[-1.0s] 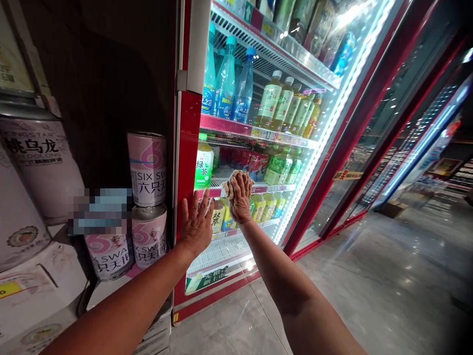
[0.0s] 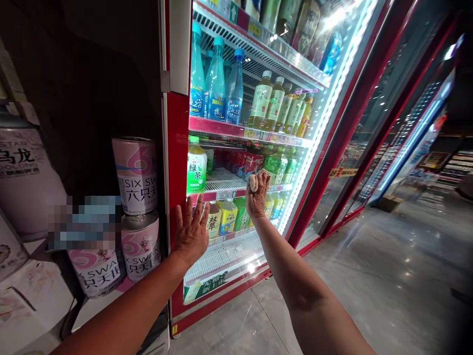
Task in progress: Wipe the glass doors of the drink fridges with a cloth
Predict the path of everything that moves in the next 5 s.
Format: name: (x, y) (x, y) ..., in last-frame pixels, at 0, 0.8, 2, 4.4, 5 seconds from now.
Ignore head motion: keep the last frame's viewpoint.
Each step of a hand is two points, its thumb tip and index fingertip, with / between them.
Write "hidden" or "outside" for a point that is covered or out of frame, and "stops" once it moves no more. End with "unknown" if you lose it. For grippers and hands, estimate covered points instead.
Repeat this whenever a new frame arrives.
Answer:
crumpled beige cloth: (256, 182) (266, 182) (282, 176) hidden (304, 171)
left hand: (205, 227)/(208, 203) (206, 228)/(209, 203) (211, 227)/(213, 201) (215, 224)/(214, 202) (214, 224)/(215, 201)
right hand: (251, 185)/(260, 173) (265, 183)/(270, 171) (279, 177)/(287, 168) unknown

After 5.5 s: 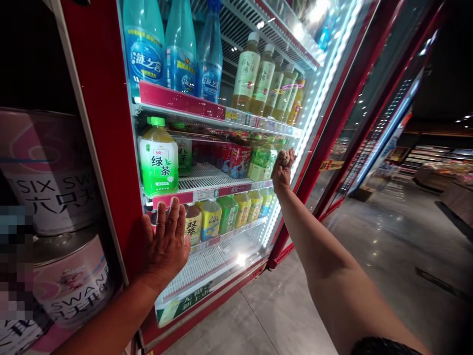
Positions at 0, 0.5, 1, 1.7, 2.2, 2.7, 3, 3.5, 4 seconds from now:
crumpled beige cloth: (283, 158) (284, 159) (269, 154) (254, 150) (235, 147) (225, 141) (202, 141) (148, 132) (158, 143)
left hand: (187, 234)/(183, 207) (188, 235)/(184, 208) (185, 235)/(184, 207) (182, 241)/(184, 208) (177, 227)/(180, 194) (175, 231)/(179, 197) (175, 234)/(181, 197) (163, 237)/(177, 202) (163, 235)/(179, 199)
right hand: (282, 158)/(291, 150) (280, 157)/(288, 149) (265, 156)/(274, 142) (249, 154)/(260, 138) (227, 152)/(234, 132) (213, 149)/(218, 126) (189, 151)/(188, 123) (148, 150)/(136, 118) (156, 152)/(143, 124)

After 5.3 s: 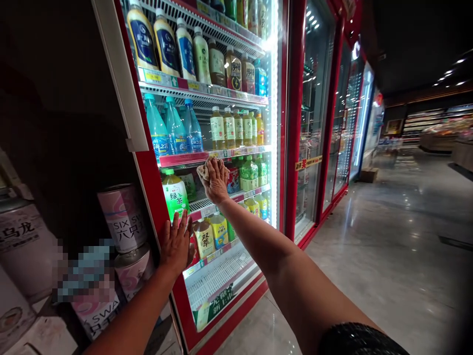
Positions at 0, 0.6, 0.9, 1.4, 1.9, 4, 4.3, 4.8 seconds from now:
crumpled beige cloth: (209, 173) (221, 170) (220, 172) (234, 165) (233, 168) (260, 163) (264, 161) (271, 158)
left hand: (193, 242)/(191, 219) (191, 242)/(191, 218) (192, 242)/(191, 218) (194, 242)/(192, 217) (198, 231)/(194, 209) unknown
right hand: (204, 179)/(206, 164) (215, 175)/(215, 160) (219, 174)/(218, 160) (229, 170)/(230, 157) (233, 169)/(234, 158) (258, 165)/(260, 156) (262, 163)/(265, 155) (267, 157)/(271, 152)

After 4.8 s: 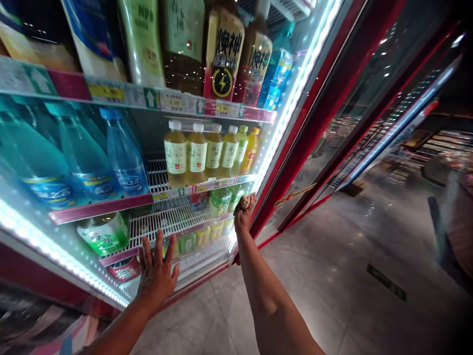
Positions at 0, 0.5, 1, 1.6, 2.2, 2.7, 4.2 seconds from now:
crumpled beige cloth: (244, 203) (242, 199) (250, 197) (250, 188) (258, 186) (238, 192) (221, 188)
left hand: (177, 263)/(172, 237) (181, 257)/(182, 229) (195, 243)/(202, 219) (198, 238)/(198, 213) (199, 238)/(197, 211) (199, 238)/(196, 212) (189, 242)/(192, 215)
right hand: (239, 203)/(249, 193) (242, 199)/(251, 187) (246, 196)/(255, 185) (245, 193)/(249, 180) (251, 193)/(255, 178) (239, 199)/(231, 189) (222, 200)/(210, 193)

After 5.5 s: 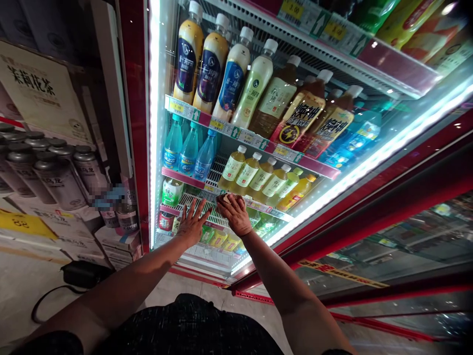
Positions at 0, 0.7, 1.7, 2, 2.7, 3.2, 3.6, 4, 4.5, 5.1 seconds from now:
crumpled beige cloth: (229, 200) (216, 201) (208, 192) (206, 188) (189, 185) (184, 180) (179, 183) (170, 178) (160, 175) (160, 167)
left hand: (200, 228)/(211, 210) (187, 225)/(199, 205) (178, 222)/(190, 203) (176, 220)/(187, 202) (172, 219)/(181, 201) (169, 219)/(178, 200) (169, 218)/(176, 201) (167, 215)/(170, 197) (166, 215)/(169, 200) (163, 205)/(162, 188)
right hand: (225, 212)/(216, 203) (212, 211)/(202, 203) (205, 202)/(196, 193) (202, 200)/(193, 191) (184, 198)/(176, 188) (178, 193)/(170, 183) (174, 195)/(165, 185) (166, 189)/(156, 179) (155, 187)/(147, 178) (155, 179)/(147, 171)

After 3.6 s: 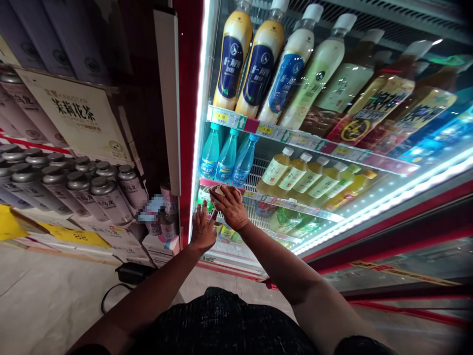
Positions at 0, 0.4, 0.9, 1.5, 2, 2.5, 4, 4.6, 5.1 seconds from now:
crumpled beige cloth: (222, 193) (213, 189) (203, 188) (203, 180) (207, 180) (220, 177) (280, 199) (292, 206) (312, 210)
left hand: (213, 228)/(216, 210) (211, 225)/(211, 206) (210, 225)/(209, 210) (206, 216)/(202, 199) (206, 209)/(202, 189) (210, 208)/(207, 189) (234, 207)/(237, 185) (248, 207)/(242, 185) (247, 208)/(244, 186)
right hand: (218, 207)/(209, 197) (210, 201)/(200, 193) (200, 201)/(192, 193) (200, 193)/(192, 186) (204, 192)/(196, 183) (216, 192)/(208, 180) (275, 209)/(268, 199) (290, 215)/(283, 205) (303, 219)/(301, 207)

